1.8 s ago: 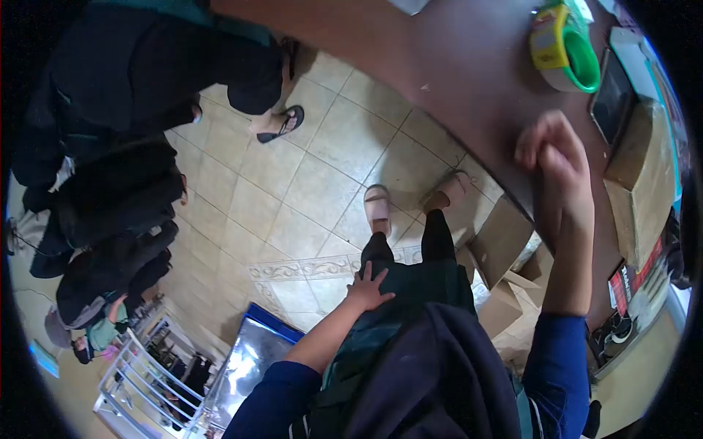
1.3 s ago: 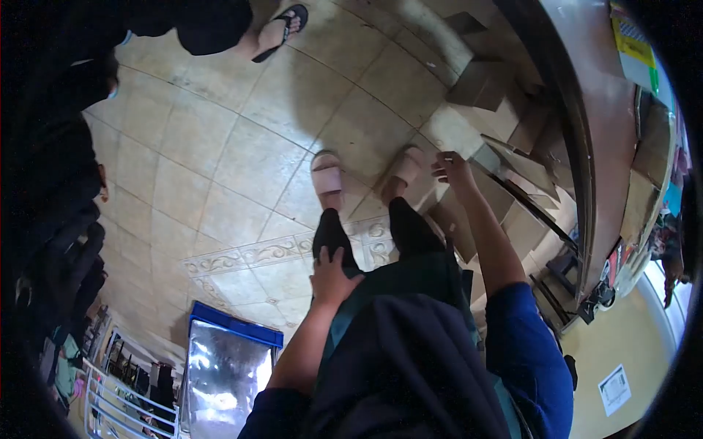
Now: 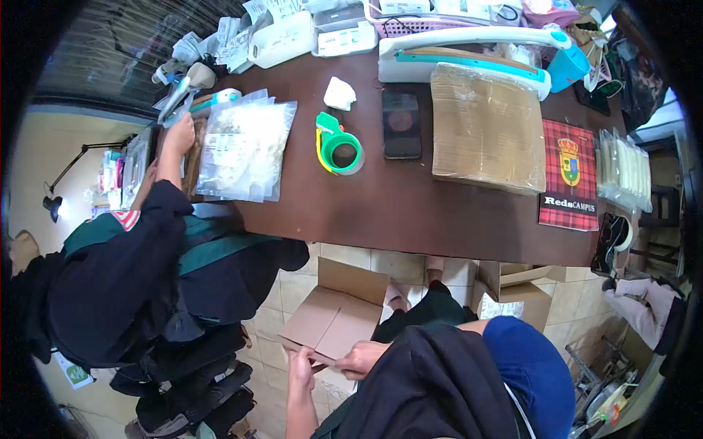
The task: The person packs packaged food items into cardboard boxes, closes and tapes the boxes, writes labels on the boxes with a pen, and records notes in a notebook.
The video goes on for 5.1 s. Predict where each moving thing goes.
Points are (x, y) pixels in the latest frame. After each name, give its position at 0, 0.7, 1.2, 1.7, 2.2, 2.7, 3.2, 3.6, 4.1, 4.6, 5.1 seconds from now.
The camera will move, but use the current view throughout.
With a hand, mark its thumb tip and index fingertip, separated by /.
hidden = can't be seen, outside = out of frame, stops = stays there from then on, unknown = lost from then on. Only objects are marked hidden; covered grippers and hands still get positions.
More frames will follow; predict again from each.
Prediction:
open brown cardboard box: (334, 316) (305, 346) (307, 343) (318, 329) (314, 241) (520, 78) (553, 105) (519, 113) (512, 114) (525, 109) (525, 109)
crumpled wad of clear tape: hidden hidden hidden hidden hidden hidden (382, 72) (377, 82) (374, 91) (367, 87) (352, 81)
left hand: (308, 346)/(299, 339) (276, 425)/(275, 413) outside/(273, 429) outside/(277, 431) (185, 400)/(182, 367) (513, 140)/(519, 78) (544, 173)/(519, 145) (411, 88)/(387, 83) (378, 97)/(370, 85) (376, 104)/(370, 95) (350, 65)/(355, 60)
right hand: (345, 371)/(344, 364) (343, 333)/(298, 317) (353, 330)/(305, 309) (371, 318)/(327, 294) (442, 229)/(412, 194) (625, 144)/(620, 127) (636, 160)/(628, 149) (624, 166)/(613, 155) (613, 165)/(605, 157) (601, 237)/(636, 227) (616, 222)/(617, 232)

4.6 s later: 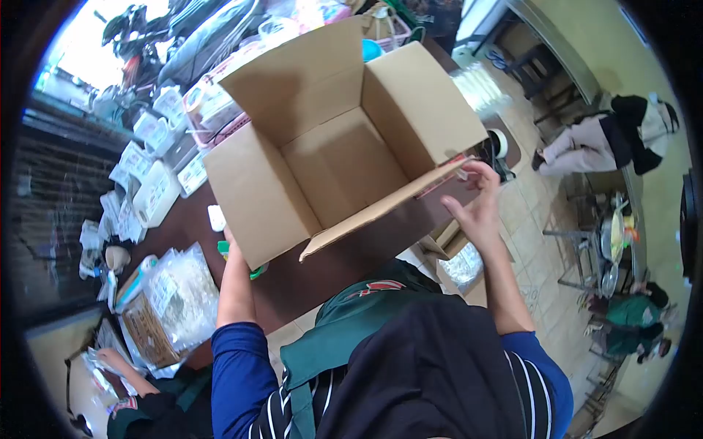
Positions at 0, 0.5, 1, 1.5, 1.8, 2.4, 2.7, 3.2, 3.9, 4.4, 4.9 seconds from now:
crumpled wad of clear tape: (230, 225) (217, 251) (335, 238) (241, 338) (274, 346) hidden hidden hidden (266, 312) hidden hidden
left hand: (246, 210)/(239, 205) (210, 256)/(210, 247) (353, 242)/(337, 231) (228, 328)/(241, 326) (272, 340)/(262, 331) (256, 306)/(252, 300) (256, 305)/(252, 299) (257, 305)/(252, 299) (260, 302)/(260, 293) (230, 328)/(239, 326) (209, 324)/(214, 322)
right hand: (443, 196)/(470, 165) (440, 185)/(447, 189) (325, 297)/(324, 289) (309, 266)/(304, 260) (301, 245)/(283, 226) (298, 237)/(277, 213) (298, 241)/(279, 213) (299, 244)/(279, 216) (254, 309)/(242, 305) (352, 281)/(356, 273) (365, 292)/(373, 290)

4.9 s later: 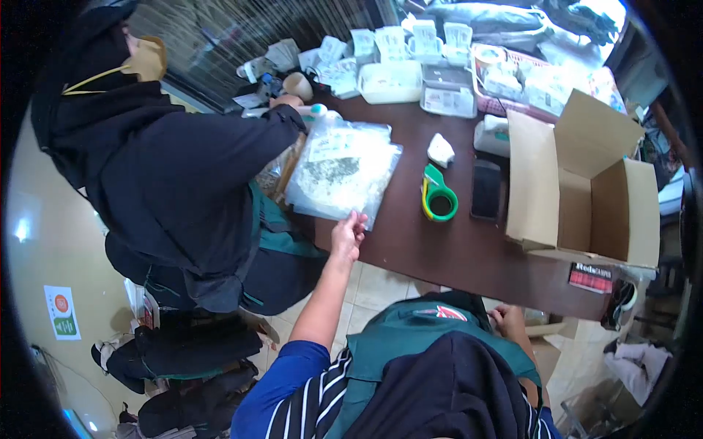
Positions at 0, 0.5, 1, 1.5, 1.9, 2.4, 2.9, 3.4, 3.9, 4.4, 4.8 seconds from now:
first bunch of bagged pizzas: (343, 173) (340, 174) (343, 186) (613, 158) (601, 208) (583, 216) (562, 219) (574, 214) (574, 214) (574, 214) hidden
second bunch of bagged pizzas: hidden hidden (334, 176) (334, 176) (334, 176) (334, 176) (334, 176) (334, 176) (334, 176) (334, 182) (485, 196)
crumpled wad of clear tape: hidden hidden hidden hidden hidden hidden hidden hidden (397, 249) (344, 227) hidden
left hand: (352, 210)/(357, 213) (344, 222)/(356, 222) (315, 214)/(340, 193) (568, 88)/(575, 92) (590, 158)/(578, 153) (576, 193)/(569, 162) (574, 199)/(575, 183) (444, 247)/(447, 244) (366, 286)/(370, 281) (319, 223)/(349, 212) (378, 131)/(436, 134)
right hand: (489, 311)/(493, 315) (362, 203)/(364, 220) (317, 183)/(329, 197) (662, 226)/(655, 242) (627, 246)/(628, 259) (610, 193)/(602, 184) (570, 186)/(550, 176) (633, 169)/(623, 159) (374, 221)/(377, 221) (312, 187)/(316, 198) (571, 292)/(562, 308)

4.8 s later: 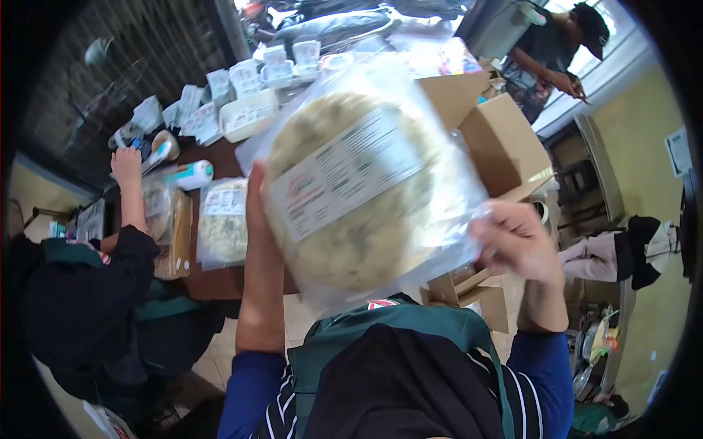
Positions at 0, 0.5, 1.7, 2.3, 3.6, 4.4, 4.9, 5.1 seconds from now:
second bunch of bagged pizzas: (362, 187) (474, 160) (441, 174) (441, 174) hidden hidden hidden hidden
third bunch of bagged pizzas: (223, 223) (223, 223) (223, 223) (244, 216) (458, 162) stops
single bagged pizza with label: hidden hidden hidden (229, 225) (229, 225) (236, 227) (257, 247) (297, 267)
left hand: (248, 162)/(300, 147) (434, 124)/(441, 130) (283, 308)/(285, 300) (241, 262)/(265, 238) (284, 213)/(281, 202) (283, 313)/(286, 307) (247, 290)/(262, 272) (248, 266)/(279, 241)
right hand: (473, 225)/(473, 242) (528, 162)/(528, 167) (260, 256)/(280, 245) (217, 211)/(222, 219) (484, 108)/(465, 97) (258, 256)/(262, 260) (228, 275)/(241, 286) (340, 300)/(354, 302)

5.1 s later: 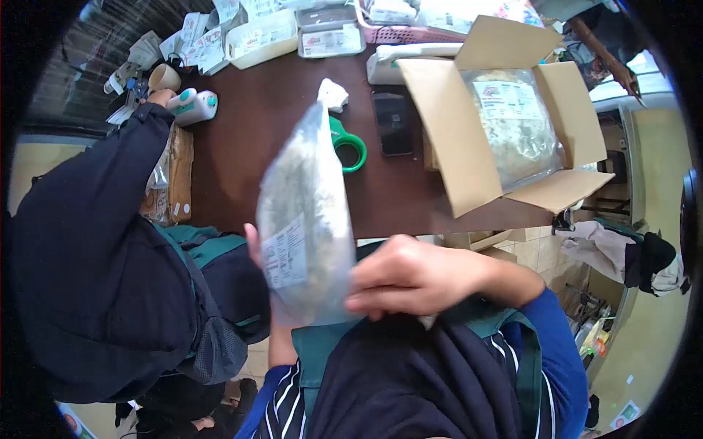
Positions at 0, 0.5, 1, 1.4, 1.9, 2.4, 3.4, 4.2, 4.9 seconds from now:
open brown cardboard box: (505, 123) (505, 123) (505, 123) (505, 123) (505, 123) (505, 123) (505, 123) (505, 123) (519, 125)
single bagged pizza with label: (308, 219) (526, 117) (518, 115) (518, 115) (518, 115) (518, 115) (518, 115) hidden hidden
single bagged pizza with label: hidden hidden (151, 154) (151, 154) (151, 154) (151, 154) (275, 179) (556, 116) (539, 120)
left hand: (247, 225)/(286, 194) (480, 73)/(440, 33) (420, 197)/(410, 163) (428, 180)/(408, 146) (431, 176)/(407, 144) (421, 198)/(404, 164) (299, 221)/(304, 224) (493, 50)/(453, 30) (464, 137)/(459, 136)
right hand: (358, 308)/(375, 305) (606, 160)/(606, 155) (600, 144)/(599, 144) (603, 140)/(601, 140) (604, 143)/(602, 142) (605, 144)/(603, 141) (291, 208)/(297, 219) (621, 153)/(611, 153) (600, 132)/(598, 134)

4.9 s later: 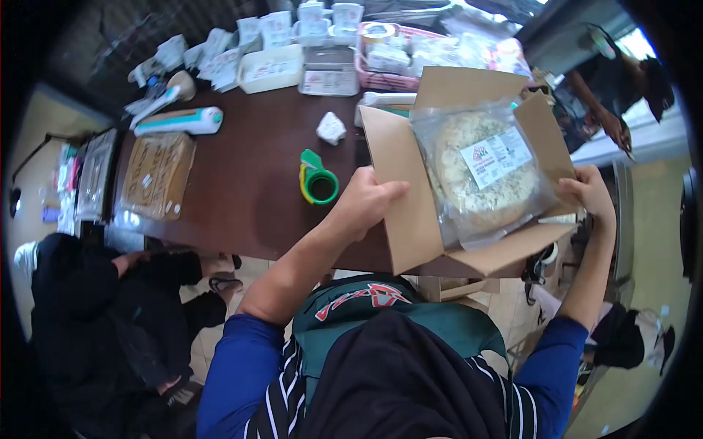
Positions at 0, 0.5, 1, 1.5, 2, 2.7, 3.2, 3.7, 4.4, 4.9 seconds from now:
open brown cardboard box: (472, 176) (224, 236) (222, 228) (227, 222) (226, 230) (231, 228) stops
single bagged pizza with label: (483, 170) (221, 235) (227, 226) (231, 220) (230, 222) (233, 215) (232, 214) (233, 217) stops
crumpled wad of clear tape: hidden (370, 251) (453, 215) (491, 197) hidden hidden hidden hidden hidden hidden
left hand: (404, 183)/(405, 182) (141, 304)/(140, 282) (154, 266)/(144, 255) (226, 243)/(209, 209) (226, 234)/(206, 204) (223, 228)/(204, 206) (225, 227)/(204, 206) (222, 230)/(204, 207) stops
right hand: (562, 184)/(561, 186) (325, 211)/(335, 207) (352, 151)/(343, 155) (507, 163)/(495, 173) (468, 146)/(464, 152) (418, 123)/(409, 114) (460, 138)/(461, 136) (441, 284)/(435, 277) (382, 225)/(387, 192) (383, 222)/(385, 188)

